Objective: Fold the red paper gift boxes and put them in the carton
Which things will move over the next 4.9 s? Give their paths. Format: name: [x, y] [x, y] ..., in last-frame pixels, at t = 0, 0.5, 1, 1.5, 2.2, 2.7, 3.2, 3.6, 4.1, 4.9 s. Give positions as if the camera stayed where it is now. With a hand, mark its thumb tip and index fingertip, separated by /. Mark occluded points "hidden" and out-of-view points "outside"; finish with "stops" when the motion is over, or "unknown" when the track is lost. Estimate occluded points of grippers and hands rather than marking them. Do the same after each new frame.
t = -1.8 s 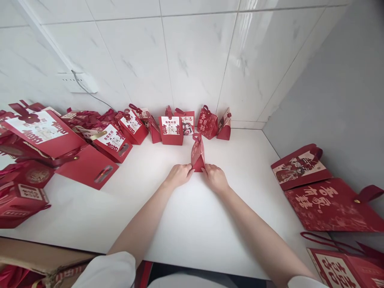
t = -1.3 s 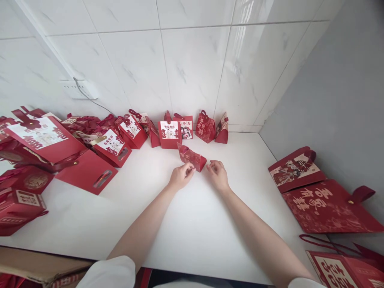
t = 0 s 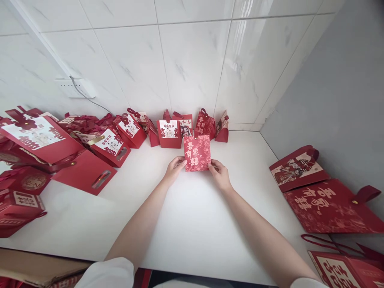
red floral gift box with gold characters: [197, 154] [195, 178] [193, 182] stops
left hand: [187, 162]/[186, 162] [196, 173]/[194, 163] [192, 168]/[190, 175] [192, 168]/[190, 172] [191, 169]/[191, 170] [192, 170]/[192, 170] stops
right hand: [210, 163]/[207, 161] [207, 177]/[211, 165] [201, 183]/[197, 172] [201, 183]/[197, 171] [200, 184]/[197, 172] [200, 183]/[197, 172] [201, 180]/[199, 170] [200, 181]/[199, 171] [196, 185]/[198, 171] [199, 182]/[201, 168]

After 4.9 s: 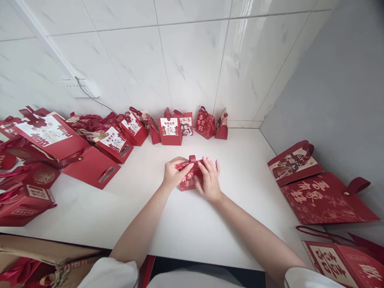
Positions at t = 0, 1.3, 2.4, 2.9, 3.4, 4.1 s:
red floral gift box with gold characters: [190, 176] [194, 179] [195, 178] [195, 178] [196, 156] [196, 156]
left hand: [192, 164]/[192, 165] [189, 168]/[191, 168] [197, 170]/[194, 168] [194, 167]/[194, 167] [186, 158]/[189, 151] [186, 159]/[190, 160]
right hand: [198, 176]/[199, 162] [199, 169]/[198, 171] [198, 165]/[195, 157] [199, 162]/[211, 139] [205, 162]/[206, 151] [207, 160]/[203, 163]

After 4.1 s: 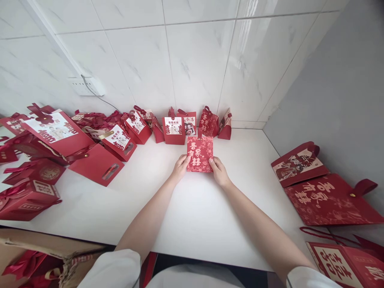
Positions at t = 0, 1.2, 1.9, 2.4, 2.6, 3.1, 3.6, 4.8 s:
left hand: [190, 157]/[193, 158] [190, 157]/[193, 160] [191, 157]/[193, 160] [191, 157]/[193, 160] [191, 157]/[194, 160] [191, 157]/[194, 160] [190, 156]/[193, 160] [196, 164]/[193, 150]
right hand: [211, 159]/[207, 162] [211, 159]/[208, 163] [211, 159]/[208, 163] [211, 159]/[207, 163] [211, 158]/[208, 163] [219, 158]/[215, 162] [216, 158]/[214, 157] [209, 164]/[211, 150]

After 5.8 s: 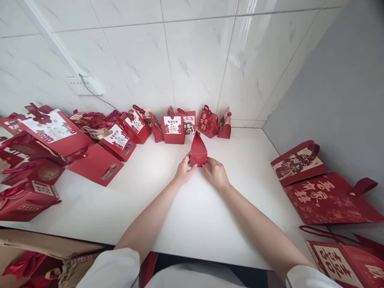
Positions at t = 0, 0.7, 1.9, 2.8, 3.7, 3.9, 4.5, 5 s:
red floral gift box with gold characters: [199, 150] [199, 157] [194, 154] [193, 155] [189, 170] stops
left hand: [197, 165]/[195, 152] [194, 163]/[192, 155] [191, 166]/[190, 156] [185, 157]/[184, 153] [175, 154]/[184, 151] [179, 164]/[187, 152] [194, 160]/[188, 153] [194, 158]/[192, 153]
right hand: [205, 165]/[204, 162] [203, 170]/[196, 166] [210, 162]/[212, 154] [201, 168]/[203, 165] [215, 162]/[211, 162] [205, 172]/[203, 161] [195, 180]/[197, 164] [195, 180]/[196, 164]

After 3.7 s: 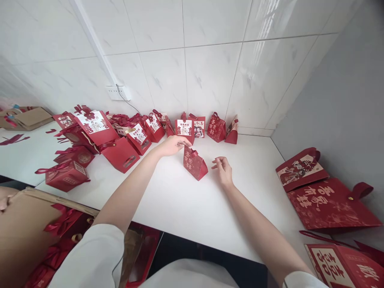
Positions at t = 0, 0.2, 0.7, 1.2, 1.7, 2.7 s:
red floral gift box with gold characters: [195, 163] [196, 163] [195, 163] [195, 164] [194, 164] [184, 167]
left hand: [184, 148]/[192, 146] [187, 156]/[194, 148] [199, 154]/[195, 149] [200, 152]/[199, 149] [198, 151]/[193, 153] [183, 162]/[181, 157]
right hand: [219, 160]/[216, 161] [209, 167]/[208, 158] [199, 174]/[203, 160] [200, 174]/[202, 160] [200, 174]/[202, 160] [193, 185]/[188, 181]

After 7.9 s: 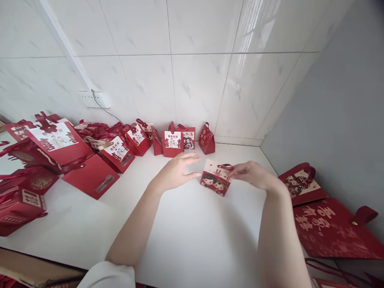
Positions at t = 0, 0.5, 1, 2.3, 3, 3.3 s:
red gift box with cartoon couple: [216, 178] [205, 188] [201, 186] [199, 180] [195, 188] [193, 188]
left hand: [199, 174]/[202, 158] [199, 173]/[205, 177] [201, 173]/[198, 177] [196, 167]/[195, 169] [198, 177]/[199, 165] [193, 176]/[188, 178]
right hand: [231, 176]/[229, 177] [218, 177]/[207, 174] [209, 174]/[207, 179] [203, 167]/[204, 170] [206, 169]/[200, 169] [202, 177]/[202, 173]

